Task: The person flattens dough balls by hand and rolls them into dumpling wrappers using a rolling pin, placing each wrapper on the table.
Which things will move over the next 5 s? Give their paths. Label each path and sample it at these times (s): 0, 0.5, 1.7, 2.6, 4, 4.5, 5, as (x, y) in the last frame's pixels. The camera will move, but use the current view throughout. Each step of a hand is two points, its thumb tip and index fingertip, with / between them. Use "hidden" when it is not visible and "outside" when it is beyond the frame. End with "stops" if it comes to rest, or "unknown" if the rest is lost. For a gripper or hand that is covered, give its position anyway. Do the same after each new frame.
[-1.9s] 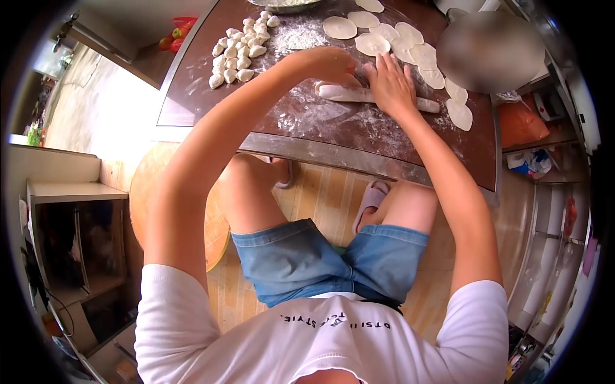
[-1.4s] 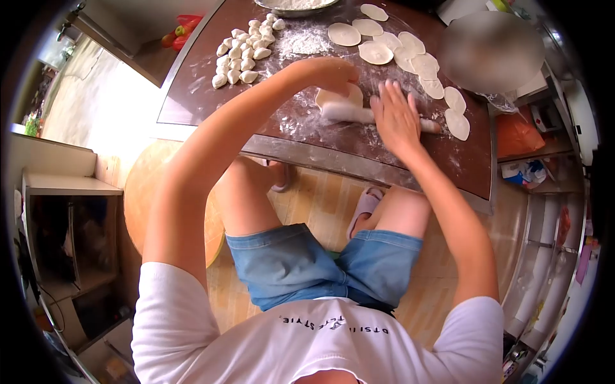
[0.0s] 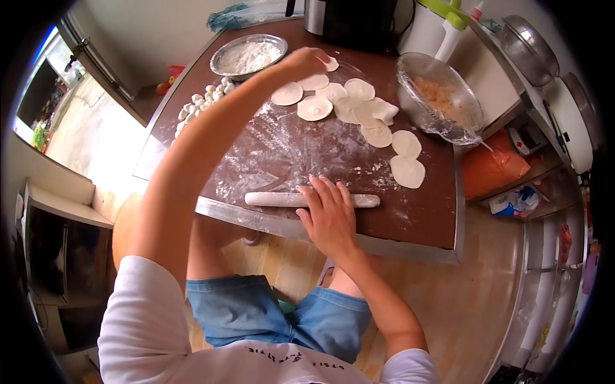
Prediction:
floured wooden rolling pin: (312, 200) (305, 199) (308, 201) (305, 200) (318, 188) (319, 169) (316, 166)
white dumpling dough piece: hidden hidden hidden (267, 158) (275, 178) (274, 171) (271, 167)
left hand: (322, 74)/(325, 66) (228, 92)/(226, 84) (306, 140)/(305, 114) (268, 150)/(269, 135) (275, 171)/(277, 166) (275, 165)/(274, 160) (277, 162)/(277, 157)
right hand: (301, 210)/(306, 188) (301, 210)/(303, 188) (302, 210)/(305, 190) (302, 209)/(303, 189) (302, 165)/(310, 143) (300, 143)/(312, 120) (295, 137)/(311, 116)

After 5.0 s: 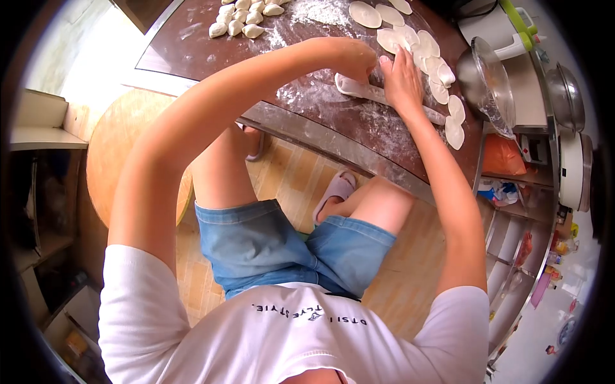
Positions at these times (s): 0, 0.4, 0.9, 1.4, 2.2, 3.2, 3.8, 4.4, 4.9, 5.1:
floured wooden rolling pin: (392, 99) (394, 104) (391, 99) (389, 95) (392, 115) (387, 100) (385, 97) (386, 116) (388, 108) (384, 119)
right hand: (384, 64)/(400, 50) (385, 70)/(403, 55) (387, 64)/(405, 50) (388, 61)/(404, 49) (382, 89)/(397, 74) (381, 72)/(393, 60) (380, 73)/(391, 61) (378, 96)/(390, 81) (379, 84)/(391, 71) (378, 104)/(389, 86)

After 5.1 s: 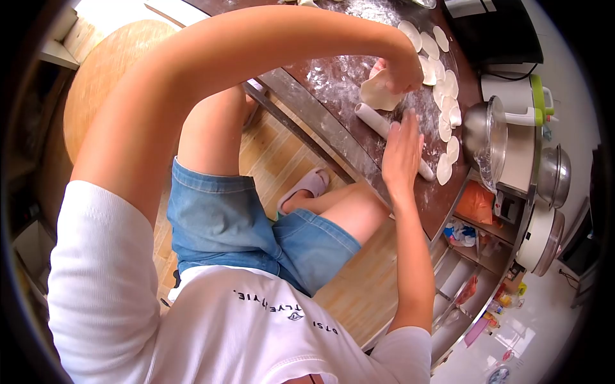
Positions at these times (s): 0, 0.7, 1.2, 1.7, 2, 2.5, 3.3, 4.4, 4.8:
floured wooden rolling pin: (395, 137) (404, 120) (403, 121) (405, 120) (399, 134) (395, 138) (404, 123) stops
white dumpling dough piece: (380, 92) (374, 79) (374, 81) (377, 79) (380, 86) (378, 89) (376, 84) (381, 83) (376, 85)
right hand: (396, 123)/(410, 110) (408, 96)/(420, 91) (406, 97)/(420, 90) (406, 97)/(419, 90) (399, 117)/(412, 105) (395, 123)/(408, 110) (407, 101)/(418, 92) (411, 92)/(424, 87) (408, 98)/(422, 92)

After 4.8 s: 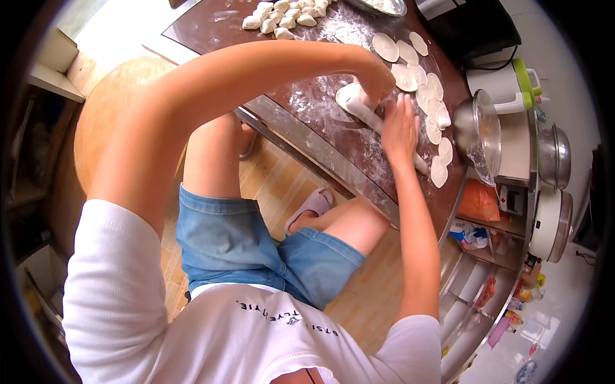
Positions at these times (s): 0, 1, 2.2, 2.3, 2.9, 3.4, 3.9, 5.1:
floured wooden rolling pin: (389, 132) (379, 154) (387, 171) (389, 171) (383, 169) stops
white dumpling dough piece: (353, 99) (348, 101) (432, 108) (450, 86) (444, 78) stops
white dumpling dough piece: hidden hidden hidden hidden outside (347, 42) (364, 81) (352, 102)
left hand: (367, 102)/(370, 98) (361, 104)/(369, 101) (454, 105)/(451, 103) (460, 85)/(455, 80) (330, 12)/(333, 8) (335, 39)/(341, 31) (360, 81)/(367, 76) (361, 100)/(363, 81)
right hand: (388, 106)/(402, 99) (365, 148)/(385, 129) (385, 182)/(398, 165) (386, 183)/(400, 166) (383, 182)/(396, 165) stops

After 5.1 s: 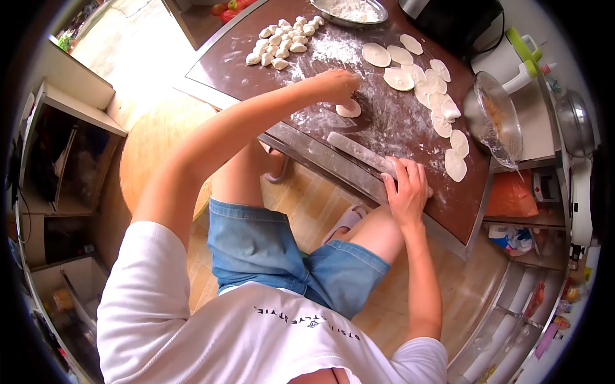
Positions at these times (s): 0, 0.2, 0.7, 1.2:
white dumpling dough piece: (348, 109) (341, 107) (324, 86) (308, 68)
left hand: (354, 105)/(355, 89) (343, 103)/(337, 94) (321, 90)/(316, 60) (302, 70)/(296, 58)

